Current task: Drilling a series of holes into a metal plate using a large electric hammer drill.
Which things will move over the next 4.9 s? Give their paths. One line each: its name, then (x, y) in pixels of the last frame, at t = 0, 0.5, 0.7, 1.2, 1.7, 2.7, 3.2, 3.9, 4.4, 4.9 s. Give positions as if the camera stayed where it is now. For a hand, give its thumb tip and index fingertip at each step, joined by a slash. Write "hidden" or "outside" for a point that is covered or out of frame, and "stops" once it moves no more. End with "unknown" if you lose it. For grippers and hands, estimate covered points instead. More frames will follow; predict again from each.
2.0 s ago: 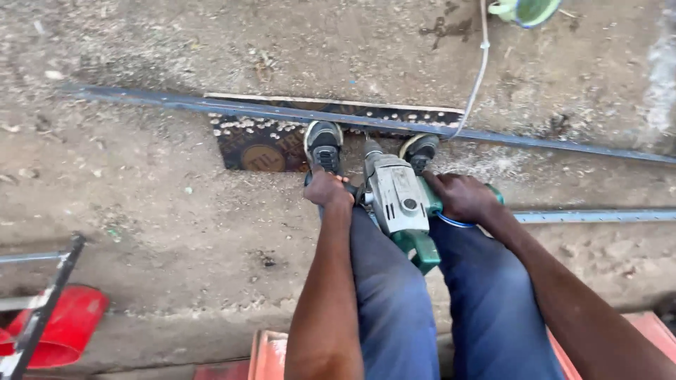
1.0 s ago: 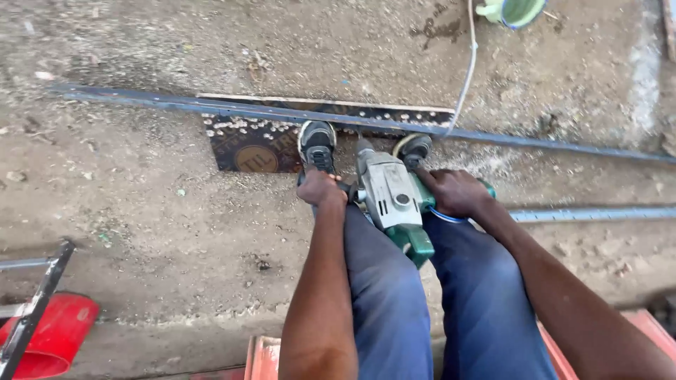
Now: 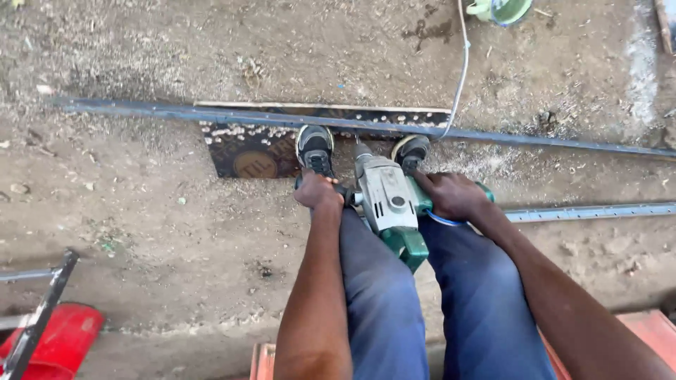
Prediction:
silver and green electric hammer drill: (388, 196) (393, 193) (392, 193) (393, 189) (392, 189) (393, 190) (391, 196) (441, 242) (526, 166) (525, 109)
left hand: (322, 181)/(319, 185) (325, 179)/(324, 185) (323, 179)/(322, 186) (324, 176)/(324, 184) (322, 176)/(322, 184) (324, 175)/(326, 184) (306, 170)/(310, 178) (367, 196)/(371, 204) (503, 71)/(488, 73) (509, 13)/(505, 12)
right hand: (427, 206)/(413, 172) (430, 203)/(420, 168) (429, 203)/(418, 168) (430, 198)/(419, 167) (433, 196)/(421, 166) (428, 199)/(418, 169) (428, 208)/(418, 177) (470, 253)/(463, 215) (528, 188)/(548, 151) (535, 132)/(550, 102)

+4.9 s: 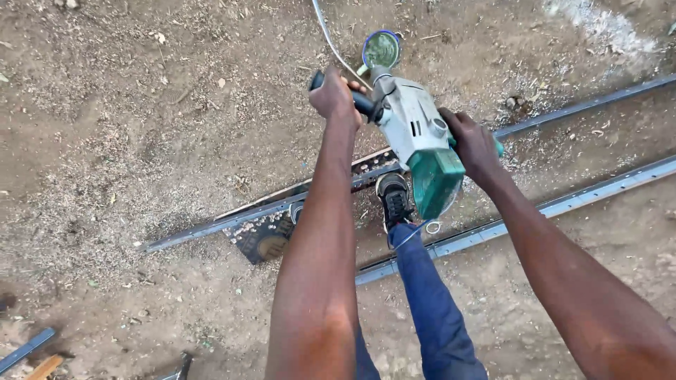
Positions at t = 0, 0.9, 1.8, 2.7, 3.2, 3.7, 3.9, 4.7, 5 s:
silver and green electric hammer drill: (412, 125) (383, 285) (351, 257) (350, 255) (344, 256) (342, 256) (331, 254) (342, 256) (341, 249)
left hand: (341, 74)/(337, 75) (305, 265)/(310, 276) (288, 234)/(291, 241) (284, 235)/(285, 241) (280, 236)/(282, 243) (270, 237)/(278, 244) (257, 242)/(270, 244) (279, 250)/(294, 255) (280, 248)/(295, 253)
right hand: (445, 135)/(440, 107) (432, 282)/(401, 263) (387, 263)/(368, 236) (384, 260)/(367, 233) (378, 262)/(362, 235) (380, 260)/(363, 235) (371, 258)/(357, 234) (369, 252)/(352, 230) (368, 246)/(349, 226)

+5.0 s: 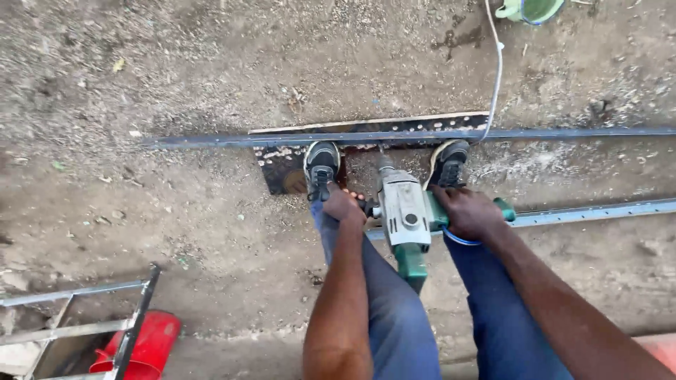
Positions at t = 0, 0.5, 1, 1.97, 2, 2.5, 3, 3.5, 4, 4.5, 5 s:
silver and green electric hammer drill: (405, 209) (401, 206) (408, 205) (411, 205) (406, 202) (401, 202) (407, 204) (402, 198) (404, 200) (407, 234) (375, 209)
left hand: (323, 188)/(337, 198) (327, 187)/(340, 196) (334, 186)/(346, 196) (346, 186)/(345, 194) (351, 189)/(345, 196) (363, 204)/(346, 196) (370, 201)/(353, 196) (369, 200)/(352, 197) (330, 176)/(335, 187) (332, 217)/(332, 219) (301, 200)/(303, 202)
right hand: (455, 216)/(434, 190) (448, 213)/(432, 185) (456, 217)/(437, 185) (458, 211)/(443, 183) (454, 209)/(440, 184) (444, 206)/(435, 179) (459, 210)/(440, 178) (452, 200)/(439, 171) (453, 216)/(438, 185) (453, 241)/(429, 210) (409, 216)/(395, 189)

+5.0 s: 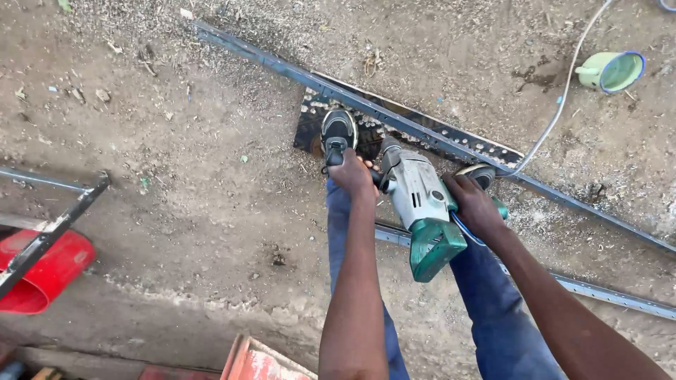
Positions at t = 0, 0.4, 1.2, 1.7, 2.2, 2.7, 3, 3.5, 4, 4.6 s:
silver and green electric hammer drill: (418, 190) (413, 186) (411, 174) (398, 194) (403, 185) (404, 177) (402, 177) (398, 187) (405, 178) (416, 172)
left hand: (348, 154)/(346, 158) (344, 147)/(343, 153) (343, 153)/(343, 159) (336, 146)/(337, 150) (345, 159)/(338, 161) (336, 147)/(344, 152) (348, 164)/(346, 166) (332, 155)/(326, 160) (354, 155)/(350, 159) (372, 166)/(351, 149)
right hand: (447, 208)/(443, 178) (439, 205)/(437, 173) (448, 191)/(445, 166) (448, 206)/(438, 186) (438, 196)/(440, 169) (444, 196)/(438, 173) (450, 189)/(440, 165) (435, 198)/(433, 171) (441, 195)/(438, 166) (444, 174)/(434, 145)

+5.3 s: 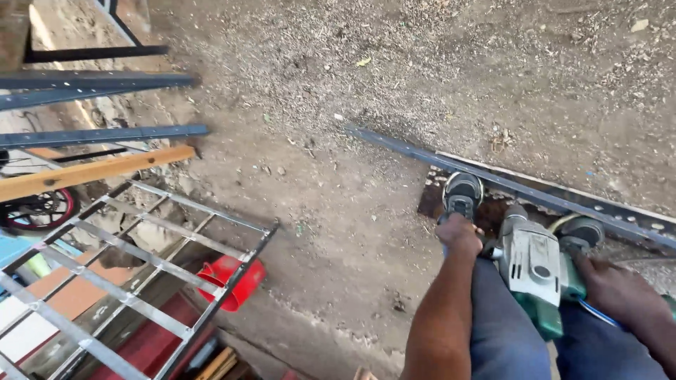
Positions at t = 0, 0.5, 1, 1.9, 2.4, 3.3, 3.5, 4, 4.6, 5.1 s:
left hand: (479, 244)/(459, 231) (480, 248)/(458, 230) (487, 248)/(463, 227) (462, 242)/(455, 234) (457, 243)/(451, 227) (475, 233)/(463, 232) (474, 235)/(462, 233) (468, 237)/(457, 232) (460, 242)/(453, 227) (464, 237)/(450, 224)
right hand: (588, 291)/(575, 258) (581, 294)/(572, 266) (598, 290)/(581, 252) (573, 292)/(573, 258) (574, 291)/(575, 255) (581, 284)/(578, 252) (576, 288)/(578, 252) (577, 289)/(577, 255) (585, 289)/(579, 254) (586, 286)/(579, 252)

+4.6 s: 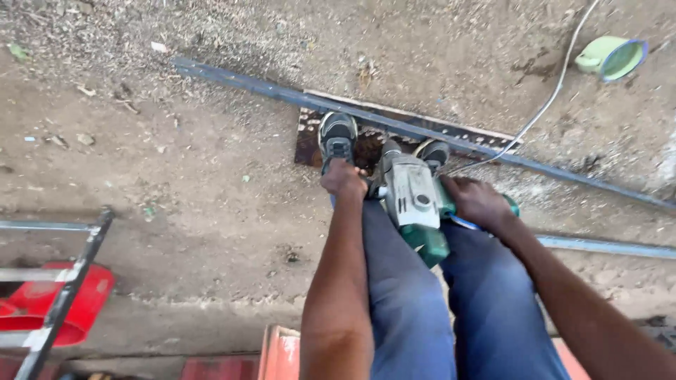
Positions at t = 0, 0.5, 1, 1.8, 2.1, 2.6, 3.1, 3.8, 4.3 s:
silver and green electric hammer drill: (411, 192) (411, 192) (412, 192) (410, 197) (406, 195) (399, 195) (415, 215) (414, 200) (415, 200)
left hand: (347, 189)/(337, 174) (351, 184)/(335, 173) (363, 178)/(348, 178) (348, 199)/(340, 182) (355, 186)/(346, 182) (339, 183)/(335, 177) (349, 170)/(352, 175) (340, 169)/(346, 173) (344, 166)/(346, 170)
right hand: (450, 208)/(443, 179) (452, 205)/(444, 177) (450, 200)/(444, 178) (447, 211)/(444, 180) (451, 205)/(444, 184) (441, 210)/(437, 181) (448, 229)/(445, 197) (451, 216)/(440, 183) (454, 219)/(440, 185)

